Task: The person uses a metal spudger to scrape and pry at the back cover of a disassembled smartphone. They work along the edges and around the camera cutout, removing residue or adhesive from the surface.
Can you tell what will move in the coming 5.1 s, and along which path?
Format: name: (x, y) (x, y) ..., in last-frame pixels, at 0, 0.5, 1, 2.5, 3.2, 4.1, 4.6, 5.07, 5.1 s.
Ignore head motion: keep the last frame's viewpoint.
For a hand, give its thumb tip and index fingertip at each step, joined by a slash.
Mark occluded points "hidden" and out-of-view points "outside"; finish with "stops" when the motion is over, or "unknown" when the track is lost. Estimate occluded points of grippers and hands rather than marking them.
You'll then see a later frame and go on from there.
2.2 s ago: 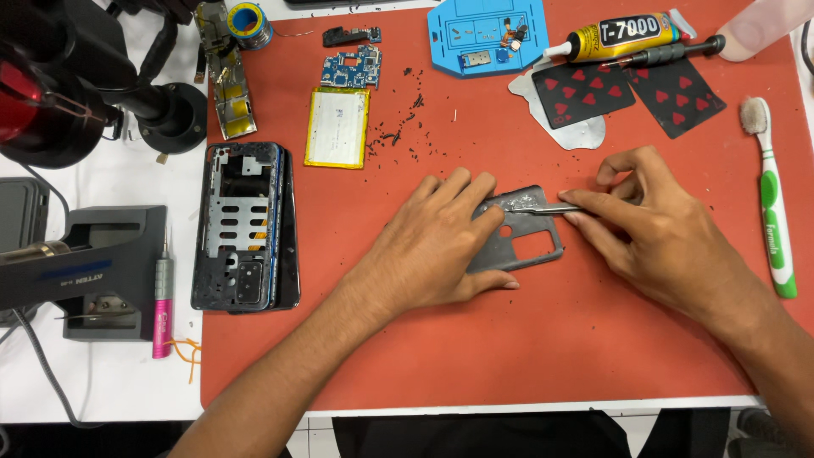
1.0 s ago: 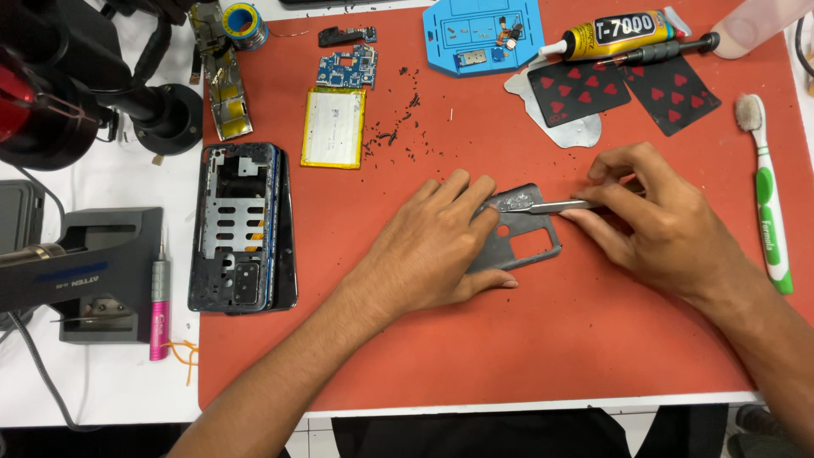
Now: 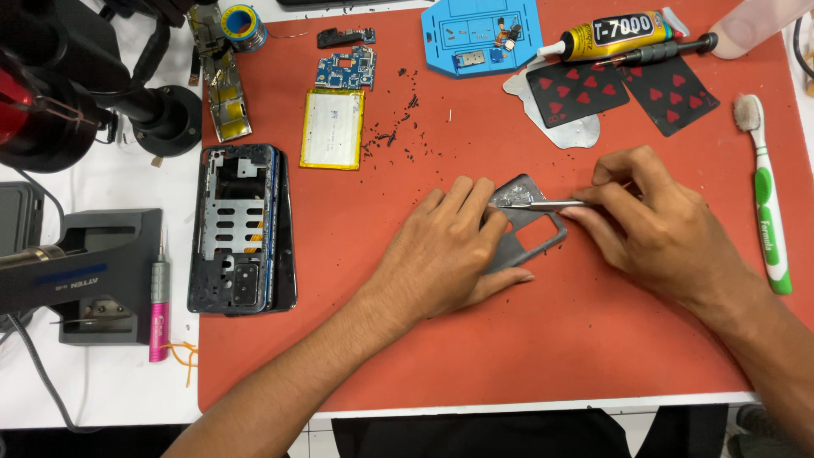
dark gray phone back cover: (483, 246) (484, 246) (478, 242) (470, 250) stops
metal tweezers (spudger): (581, 204) (582, 200) (582, 203) (603, 211) (608, 240) (594, 244) (600, 248) stops
left hand: (532, 275)/(486, 225) (531, 276)/(484, 228) (519, 283)/(488, 224) (506, 290)/(499, 222) (512, 254)/(498, 263) (506, 261)/(494, 264) (518, 251)/(505, 257) (509, 255)/(496, 265) (509, 255)/(495, 267)
right hand: (571, 202)/(584, 195) (576, 196)/(588, 189) (576, 203)/(587, 188) (560, 210)/(546, 196) (546, 247)/(541, 236) (542, 254)/(535, 244) (540, 252)/(533, 240) (540, 252)/(555, 253) (539, 253)/(557, 254)

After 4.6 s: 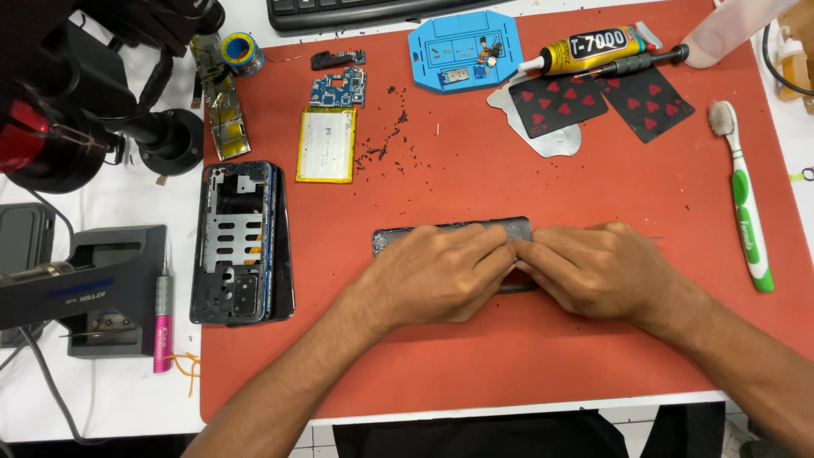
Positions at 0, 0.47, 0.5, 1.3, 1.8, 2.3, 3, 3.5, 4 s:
metal tweezers (spudger): (585, 251) (589, 248) (589, 247) (592, 263) (576, 244) (589, 248) (600, 255) (600, 245) (584, 223)
left hand: (505, 256)/(493, 262) (499, 260)/(487, 270) (499, 261)/(486, 272) (516, 286)/(491, 290) (490, 269)/(481, 274) (499, 271)/(494, 259) (506, 301)/(490, 290) (489, 265)/(475, 268) (429, 165)/(412, 186)
right hand: (528, 257)/(521, 245) (529, 257)/(544, 257) (529, 258)/(546, 259) (530, 274)/(562, 282) (532, 258)/(523, 244) (541, 245)/(522, 242) (529, 278)/(553, 280) (526, 254)/(575, 265) (511, 241)/(532, 225)

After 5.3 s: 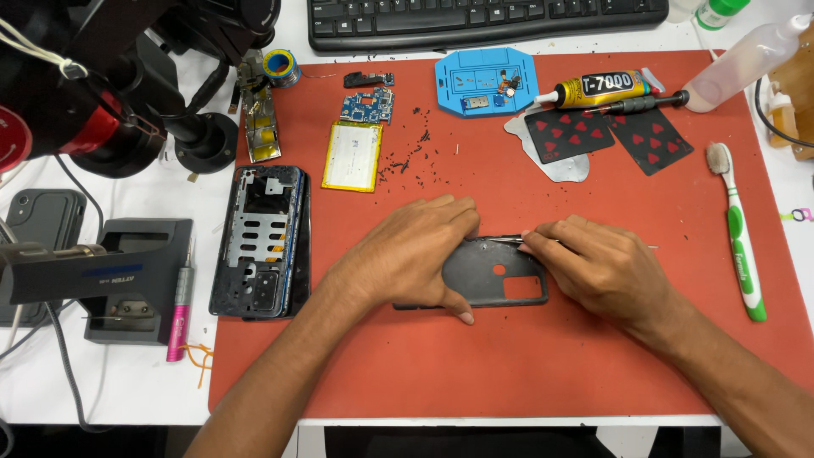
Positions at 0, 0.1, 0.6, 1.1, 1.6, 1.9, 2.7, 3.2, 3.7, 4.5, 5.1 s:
dark gray phone back cover: (469, 272) (470, 272) (472, 272) (471, 273) (470, 273) (469, 273) (469, 273) (473, 272) (480, 271) (489, 258) (490, 258)
metal tweezers (spudger): (567, 242) (567, 240) (564, 239) (560, 239) (562, 234) (562, 230) (565, 234) (564, 233) (560, 245) (546, 244) (548, 245)
left hand: (469, 328)/(463, 245) (465, 329)/(470, 241) (465, 326)/(469, 241) (467, 326)/(470, 240) (465, 322)/(469, 237) (465, 326)/(469, 238) (465, 316)/(470, 235) (481, 317)/(461, 255) (509, 308)/(466, 240) (475, 306)/(469, 221) (466, 301)/(468, 219)
right hand: (541, 243)/(529, 240) (533, 239)/(529, 242) (530, 236)/(528, 242) (528, 237)/(524, 247) (538, 231)/(535, 232) (526, 234)/(525, 230) (538, 229)/(543, 240) (546, 230)/(539, 235) (526, 247)/(531, 230) (531, 250)/(524, 237) (535, 240)/(530, 239)

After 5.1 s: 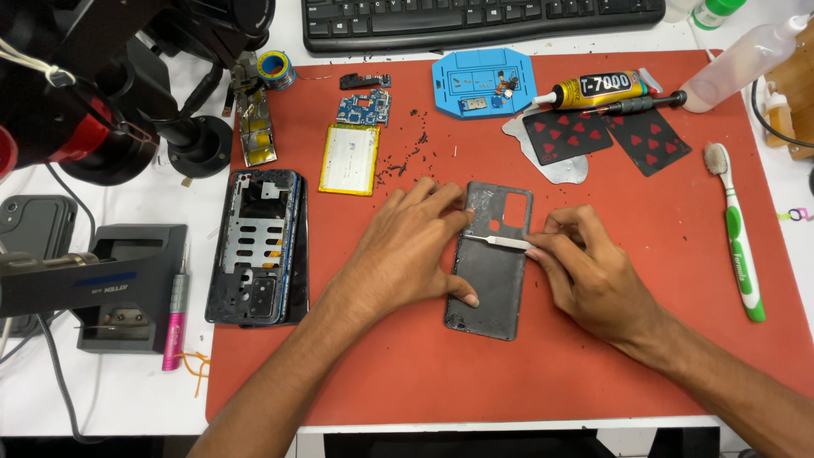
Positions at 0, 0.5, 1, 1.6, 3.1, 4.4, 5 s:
right hand: (534, 243)/(529, 241) (536, 243)/(536, 242) (531, 246)/(538, 228) (535, 244)/(536, 232) (535, 245)/(543, 241) (544, 242)/(544, 236) (550, 238)/(550, 249)

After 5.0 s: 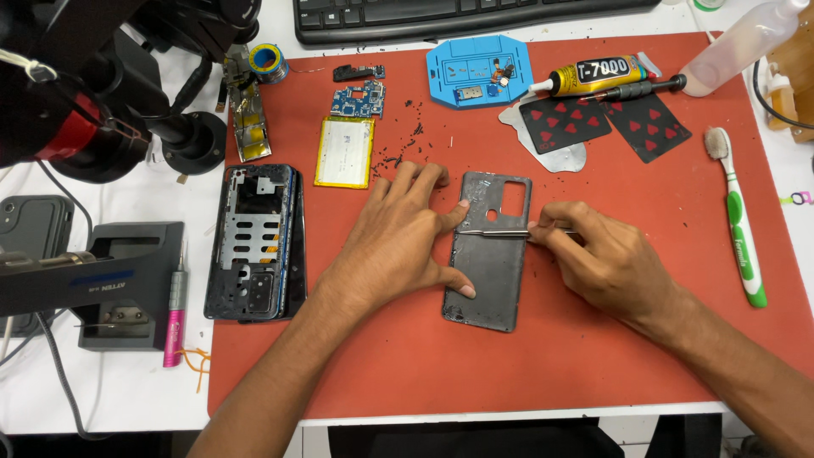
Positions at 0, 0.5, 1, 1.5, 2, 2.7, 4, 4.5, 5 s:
right hand: (547, 228)/(547, 239) (544, 232)/(544, 239) (544, 243)/(533, 246) (554, 227)/(529, 229) (552, 230)/(546, 235) (537, 235)/(535, 224) (545, 234)/(530, 231) (532, 236)/(519, 220) (525, 241)/(524, 211)

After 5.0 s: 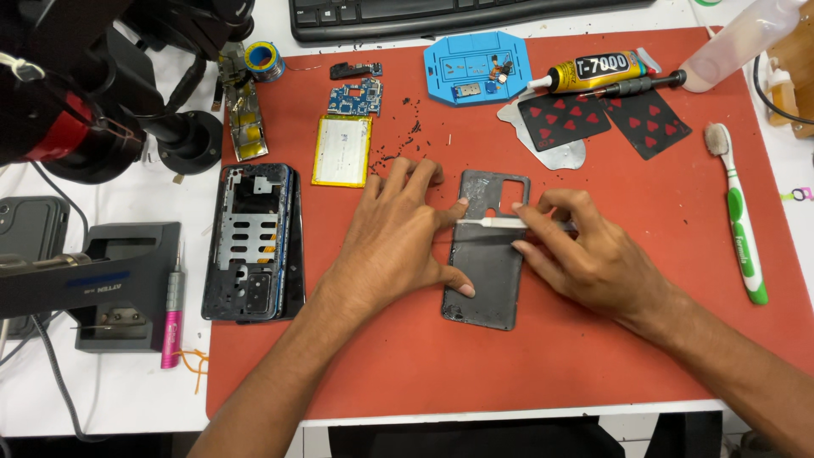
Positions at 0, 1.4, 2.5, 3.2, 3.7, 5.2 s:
dark gray phone back cover: (486, 251) (488, 253) (488, 253) (495, 258) (491, 268) (484, 270)
metal tweezers (spudger): (539, 225) (582, 266) (587, 220) (583, 208) (578, 229) (587, 223)
left hand: (471, 297)/(463, 206) (503, 279)/(495, 278) (421, 152)/(399, 174) (481, 268)/(448, 239) (450, 237)/(451, 248) (467, 311)/(466, 233)
right hand: (523, 238)/(522, 208) (517, 276)/(545, 277) (551, 220)/(535, 196) (537, 210)/(530, 178) (531, 227)/(524, 221) (534, 222)/(531, 217)

